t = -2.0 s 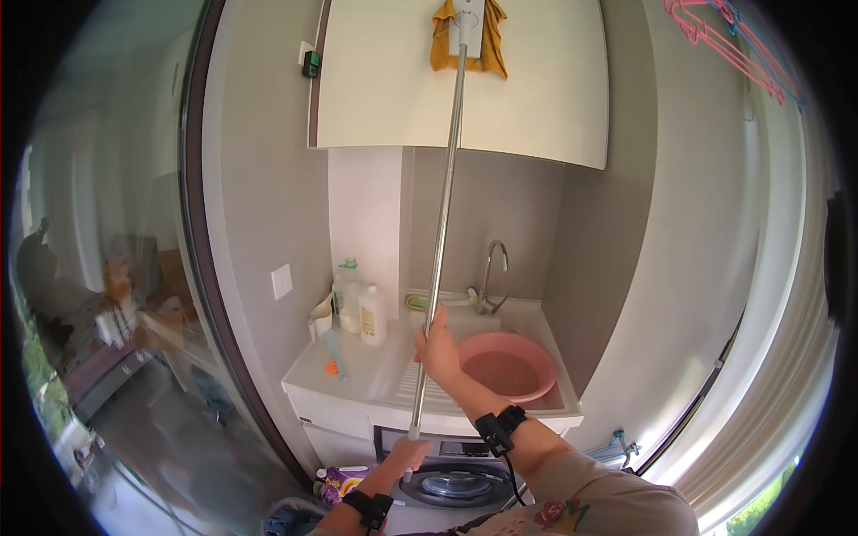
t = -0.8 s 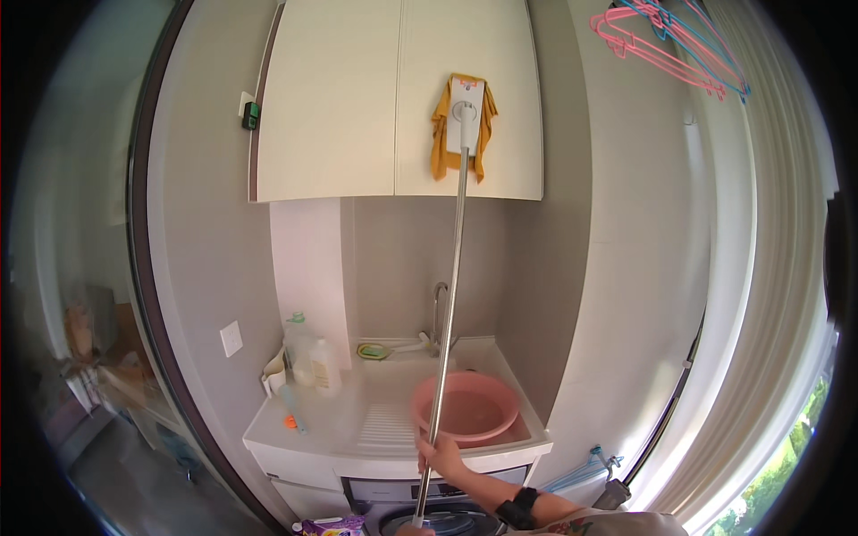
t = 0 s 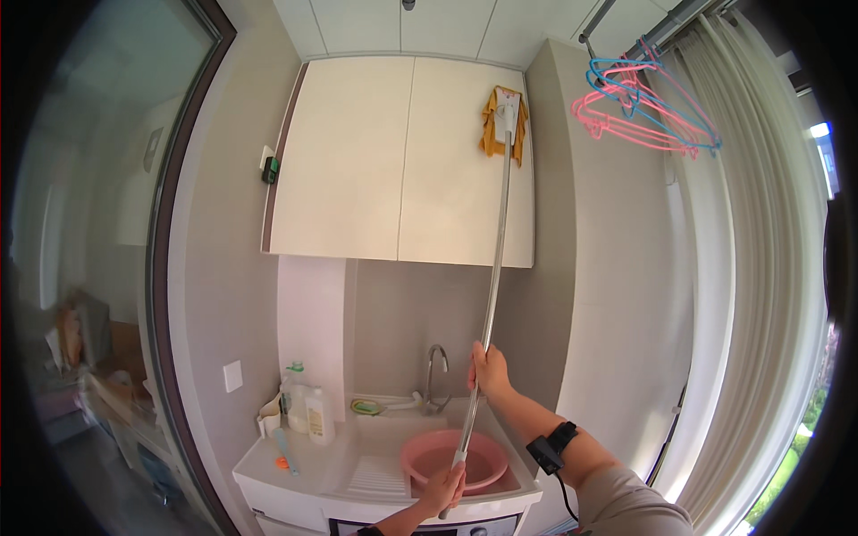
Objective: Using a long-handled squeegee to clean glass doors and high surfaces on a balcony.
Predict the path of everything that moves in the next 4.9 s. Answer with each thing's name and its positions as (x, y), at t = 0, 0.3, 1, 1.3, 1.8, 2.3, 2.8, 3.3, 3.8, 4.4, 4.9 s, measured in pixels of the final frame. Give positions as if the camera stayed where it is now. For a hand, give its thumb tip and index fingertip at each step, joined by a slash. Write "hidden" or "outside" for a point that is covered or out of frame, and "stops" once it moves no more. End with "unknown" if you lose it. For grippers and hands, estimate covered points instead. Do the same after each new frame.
long-handled flat mop with yellow cloth: (497, 261) (479, 231) (322, 265) (322, 312) (365, 301) (351, 361) (339, 356) (446, 376) (537, 361) (638, 260) (646, 242)
left hand: (460, 462)/(463, 479) (427, 416)/(425, 437) (319, 453)/(323, 480) (352, 526)/outside (373, 508)/(367, 528) outside outside outside outside (600, 464)/(584, 488) (601, 432)/(598, 451)
right hand: (477, 336)/(475, 353) (451, 289)/(452, 302) (307, 330)/(316, 339) (316, 421)/(324, 425) (345, 382)/(349, 391) (319, 480)/(323, 486) (315, 453)/(323, 438) (389, 499)/(393, 501) (499, 471)/(504, 471) (625, 285)/(638, 262) (628, 258)/(627, 254)

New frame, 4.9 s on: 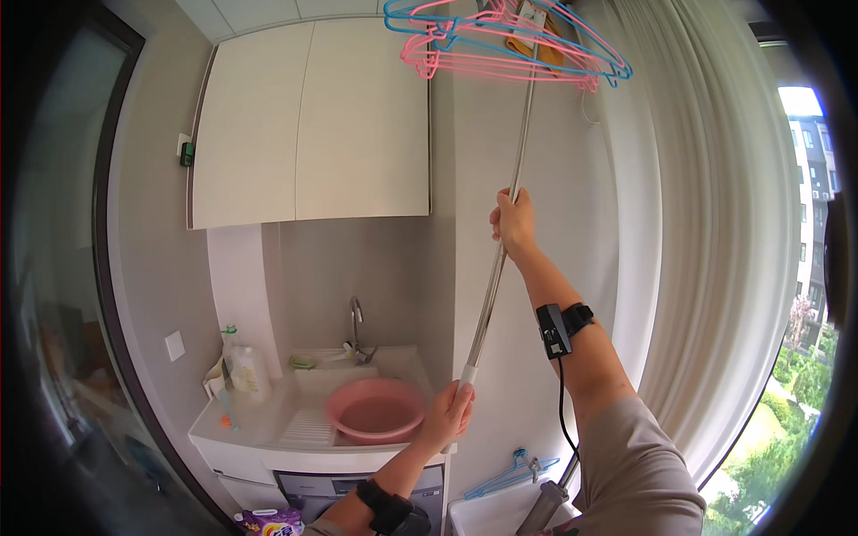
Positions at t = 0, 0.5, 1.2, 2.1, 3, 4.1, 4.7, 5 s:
long-handled flat mop with yellow cloth: (516, 185) (488, 200) (496, 216) (541, 350) (470, 320) (433, 247) (416, 268) (399, 239)
left hand: (468, 389)/(470, 409) (450, 423)/(450, 447) (470, 421)/(470, 444) (415, 521)/(406, 525) (375, 532)/outside (386, 474)/(379, 489) (385, 516)/(365, 524) (402, 463)/(377, 465)
right hand: (503, 203)/(503, 199) (474, 237)/(478, 232) (487, 242)/(490, 240) (490, 417)/(494, 410) (417, 420)/(421, 419) (396, 333)/(408, 330) (378, 383)/(396, 376) (398, 285)/(415, 266)

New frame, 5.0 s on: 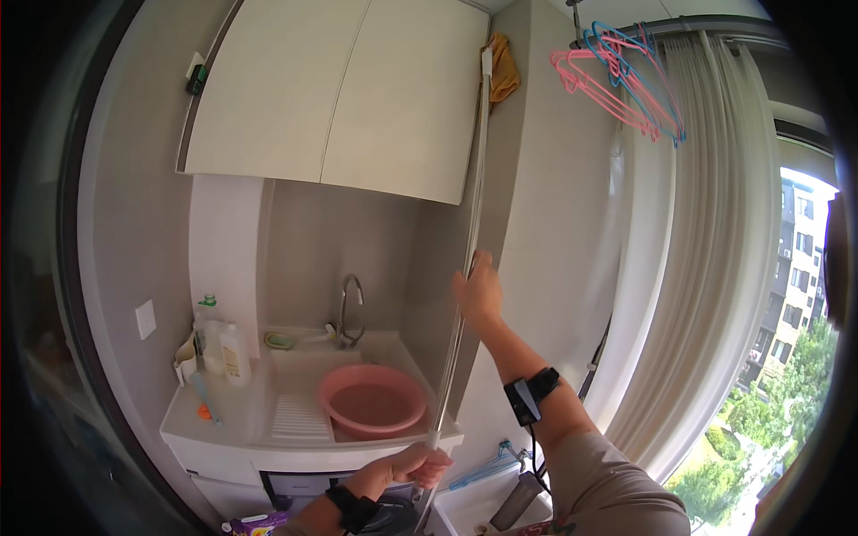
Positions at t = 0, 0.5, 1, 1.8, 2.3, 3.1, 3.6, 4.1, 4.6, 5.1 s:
long-handled flat mop with yellow cloth: (475, 228) (463, 256) (403, 401) (371, 493) (356, 502) outside outside outside outside hidden
left hand: (453, 460)/(424, 465) (433, 481)/(407, 481) outside outside outside unknown
right hand: (460, 274)/(479, 258) (449, 308)/(465, 289) (390, 420)/(386, 411) (374, 457)/(367, 460) outside outside outside outside unknown

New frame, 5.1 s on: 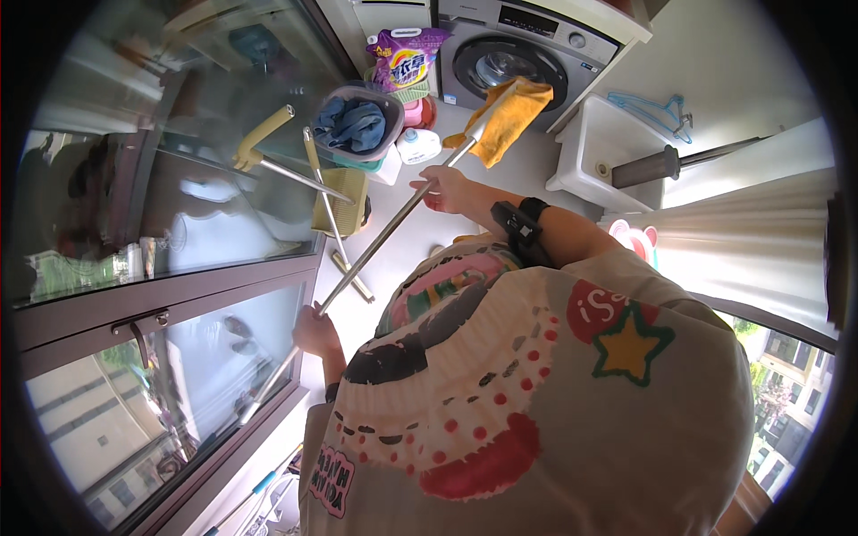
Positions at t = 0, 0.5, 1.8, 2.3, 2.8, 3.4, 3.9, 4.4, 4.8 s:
long-handled flat mop with yellow cloth: (405, 214) (430, 235) (466, 189) (480, 178) (485, 179) (457, 181) (437, 205) (420, 275) (397, 330)
left hand: (318, 306)/(318, 316) (291, 379)/(279, 384) (363, 263)/(352, 257) (383, 253)/(372, 252) (430, 222)/(435, 230) (404, 272)/(415, 277) (402, 316)/(415, 318) (387, 424)/(390, 418) (393, 485)/(393, 482)
right hand: (423, 172)/(424, 175) (458, 189)/(464, 195) (445, 199)/(444, 202) (473, 184)/(471, 186) (494, 177)/(490, 180) (453, 193)/(452, 197) (431, 223)/(436, 227) (403, 316)/(407, 317) (388, 376)/(387, 386)

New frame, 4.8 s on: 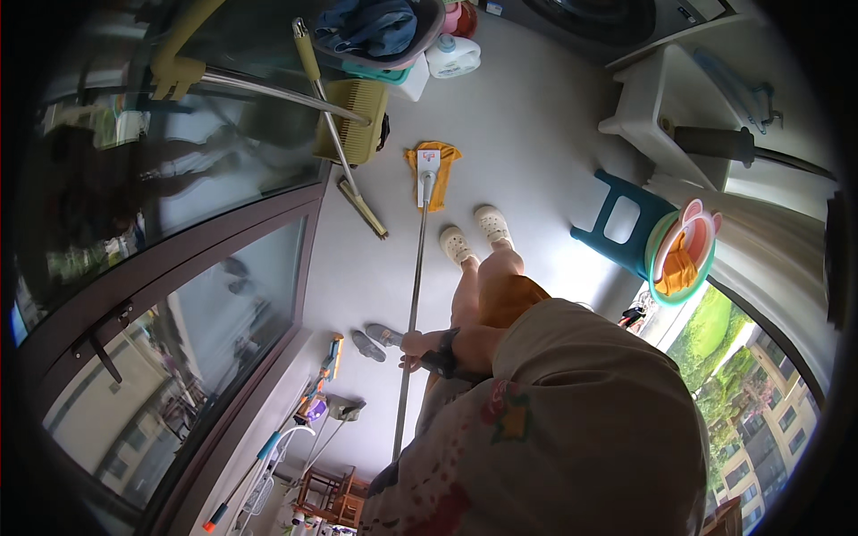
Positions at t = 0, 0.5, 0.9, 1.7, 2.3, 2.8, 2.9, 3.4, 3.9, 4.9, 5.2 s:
long-handled flat mop with yellow cloth: (417, 281) (517, 137) (486, 203) (454, 243) (535, 145) (562, 180) (561, 187) (517, 227) (473, 298) (486, 224) (440, 273)
left hand: (407, 465)/(407, 461) (469, 283)/(452, 294) (434, 345)/(427, 346) (420, 397)/(421, 396) (518, 286)/(509, 304) (505, 299)/(490, 306) (496, 301)/(481, 305) (444, 349)/(431, 352) (383, 420)/(377, 418) (441, 323)/(442, 334) (420, 385)/(427, 391)
right hand: (404, 335)/(403, 346) (488, 143)/(494, 148) (472, 215)/(476, 216) (438, 276)/(443, 275) (515, 160)/(516, 161) (544, 186)/(546, 186) (542, 190)/(543, 192) (497, 238)/(494, 240) (454, 310)/(441, 316) (485, 214)/(488, 208) (436, 280)/(443, 271)

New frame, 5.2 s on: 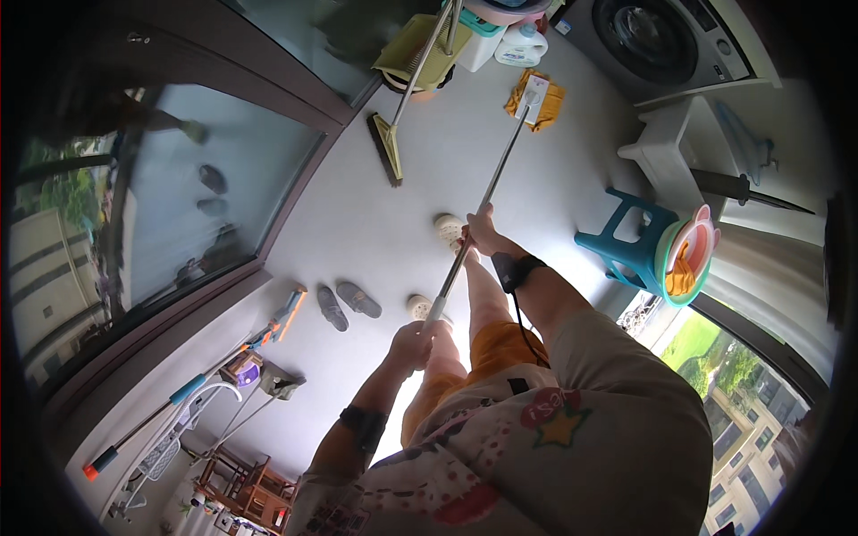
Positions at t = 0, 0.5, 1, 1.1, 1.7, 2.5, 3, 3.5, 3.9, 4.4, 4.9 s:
long-handled flat mop with yellow cloth: (485, 201) (427, 282) (382, 350) (388, 344) (509, 209) (475, 231) (455, 209) (465, 216) (420, 271) (421, 301) (401, 315)
left hand: (434, 326)/(437, 338) (391, 432)/(391, 443) (362, 499)/(355, 498) (354, 496)/(347, 495) (440, 356)/(432, 364) (437, 375)/(444, 384) (449, 344)/(463, 359) (450, 356)/(460, 373) (402, 424)/(410, 440) (412, 440)/(419, 451) (382, 437)/(377, 439)
right hand: (466, 219)/(474, 213) (407, 298)/(406, 312) (367, 402)/(367, 402) (368, 395)/(368, 395) (482, 232)/(481, 237) (456, 254)/(458, 250) (464, 242)/(461, 236) (474, 263)/(472, 257) (428, 322)/(426, 321) (433, 336)/(433, 332) (405, 326)/(414, 328)

